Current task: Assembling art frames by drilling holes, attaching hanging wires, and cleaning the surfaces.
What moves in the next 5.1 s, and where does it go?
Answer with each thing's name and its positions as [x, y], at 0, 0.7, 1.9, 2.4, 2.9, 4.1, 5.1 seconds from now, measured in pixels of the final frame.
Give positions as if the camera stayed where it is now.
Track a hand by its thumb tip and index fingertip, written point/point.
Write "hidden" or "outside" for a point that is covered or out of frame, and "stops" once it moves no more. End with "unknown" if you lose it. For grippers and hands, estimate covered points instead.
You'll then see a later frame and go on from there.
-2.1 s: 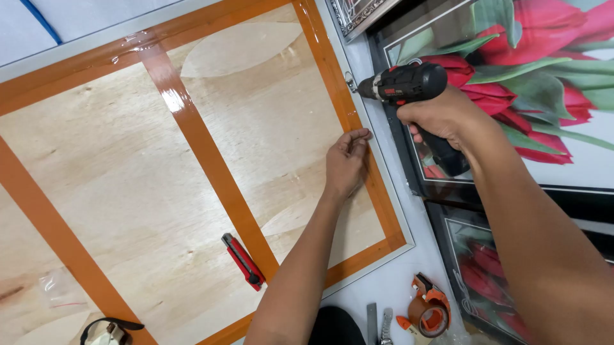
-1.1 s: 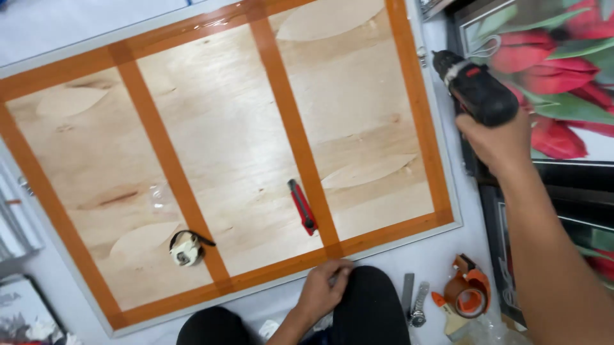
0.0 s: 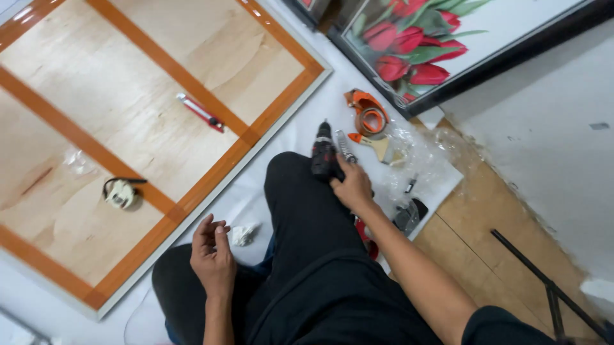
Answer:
black cordless drill: [324, 159] [329, 175] [348, 190] stops
white hanging cord: [132, 314] [132, 314] [192, 314] [211, 227] [233, 253] [146, 263] [159, 244]
left hand: [222, 228]/[212, 214] outside outside outside outside outside outside
right hand: [336, 181]/[339, 155] [337, 196]/[337, 181] outside [161, 276]/[87, 296] unknown

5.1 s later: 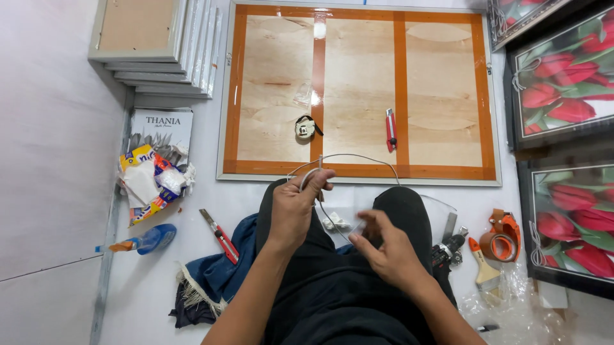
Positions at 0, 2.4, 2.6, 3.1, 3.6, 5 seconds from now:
white hanging cord: [345, 155] [494, 115] [557, 67] [508, 100] [468, 116] [470, 95]
left hand: [328, 170]/[334, 171] outside outside/[530, 5] [522, 71]/[511, 74] [498, 69]/[497, 63] [502, 54]/[502, 56]

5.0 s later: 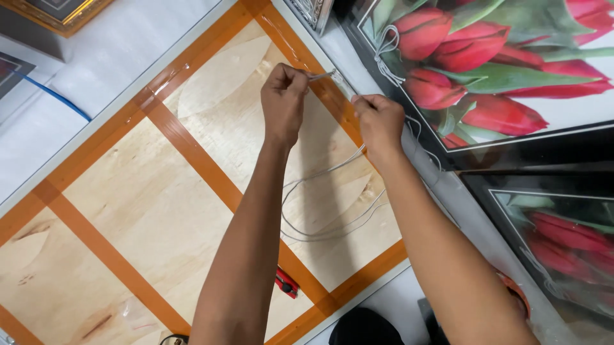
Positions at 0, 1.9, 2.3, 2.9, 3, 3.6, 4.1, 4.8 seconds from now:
white hanging cord: [312, 178] [299, 222] [253, 311] hidden hidden hidden outside outside
left hand: [307, 75]/[308, 81] [295, 194]/[310, 201] outside outside outside outside outside outside

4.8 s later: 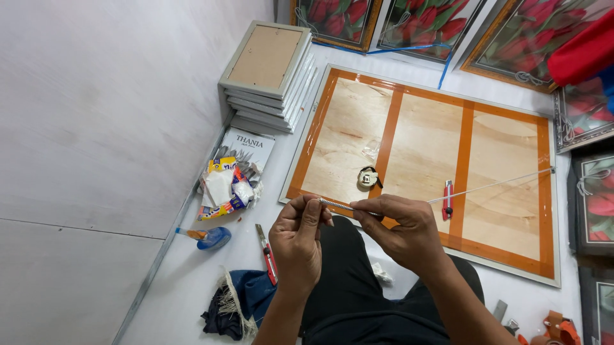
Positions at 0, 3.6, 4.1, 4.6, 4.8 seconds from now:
white hanging cord: [451, 196] [434, 180] [424, 172] [402, 153] [387, 170]
right hand: [356, 219]/[353, 207] [535, 179]/[534, 177] [526, 194]/[531, 197] [355, 147]/[357, 134] [248, 192]/[246, 170]

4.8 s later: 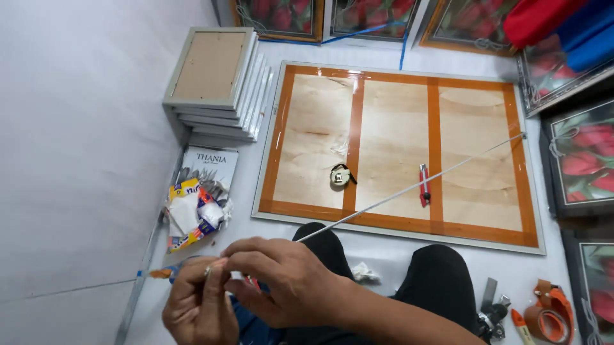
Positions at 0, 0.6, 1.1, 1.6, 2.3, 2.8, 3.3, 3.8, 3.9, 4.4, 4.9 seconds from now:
white hanging cord: [369, 207] [383, 281] [398, 246] [358, 156] [326, 127] [322, 107] [312, 80] [308, 79] [309, 79] [312, 79] [317, 82]
left hand: [216, 264]/[224, 263] [282, 319]/[283, 294] [290, 275]/[298, 272] [273, 128]/[271, 125] [262, 109]/[258, 100] [256, 113]/[253, 104] stops
right hand: [242, 275]/[234, 257] [292, 315]/[291, 312] [301, 281]/[298, 279] [297, 102]/[297, 102] [270, 95]/[266, 95] [282, 85]/[281, 90] [261, 101]/[259, 102] [259, 103]/[259, 104] stops

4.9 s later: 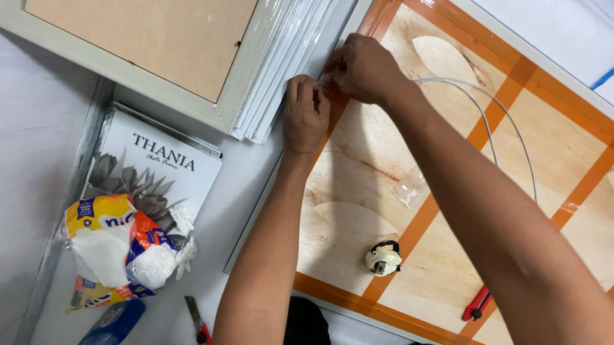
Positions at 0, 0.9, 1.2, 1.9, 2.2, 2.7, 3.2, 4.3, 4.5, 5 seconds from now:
white hanging cord: [489, 129] [488, 183] [499, 191] [524, 195] [522, 196] [522, 195] [504, 188] [493, 181] stops
left hand: [319, 93]/[319, 86] [324, 106]/[323, 103] [353, 112]/[361, 105] [370, 117]/[356, 110] [363, 120]/[357, 113] [359, 115]/[357, 110] [360, 113]/[359, 110] [356, 114]/[356, 114] [358, 113]/[358, 115] [354, 120]/[359, 106]
right hand: [338, 75]/[333, 64] [389, 128]/[382, 132] [391, 125]/[383, 128] [394, 137]/[388, 133] [402, 139]/[395, 129] [410, 125]/[399, 129] [368, 118]/[367, 113] [366, 112]/[362, 108] [363, 116]/[359, 114] [362, 110]/[359, 116]

